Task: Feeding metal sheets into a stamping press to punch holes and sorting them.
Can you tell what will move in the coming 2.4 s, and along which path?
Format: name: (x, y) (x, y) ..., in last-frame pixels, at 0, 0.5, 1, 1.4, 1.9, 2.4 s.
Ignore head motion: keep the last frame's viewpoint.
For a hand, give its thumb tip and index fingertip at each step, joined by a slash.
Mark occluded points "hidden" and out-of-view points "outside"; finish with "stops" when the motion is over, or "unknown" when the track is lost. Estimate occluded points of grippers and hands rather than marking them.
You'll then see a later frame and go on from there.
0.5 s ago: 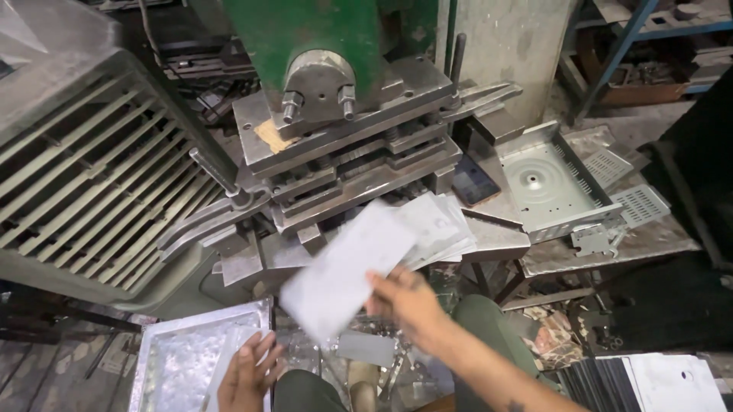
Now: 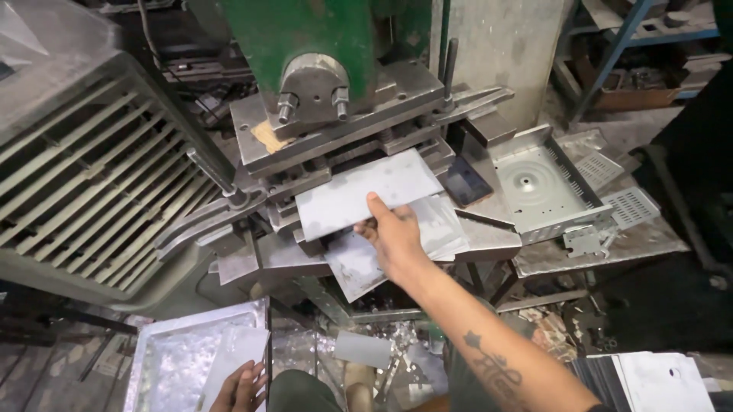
flat rectangular metal sheet: (369, 193) (360, 163) (362, 163) (361, 165) (369, 190) (378, 217)
left hand: (245, 376)/(252, 367) (247, 384)/(253, 378) (249, 382)/(256, 376) (253, 376)/(259, 372) (264, 400)/(226, 397) (250, 398)/(232, 394)
right hand: (374, 196)/(381, 207) (360, 182)/(348, 182) (368, 170)/(361, 175) (363, 172)/(360, 175) (363, 175)/(361, 180) (385, 245)/(382, 248)

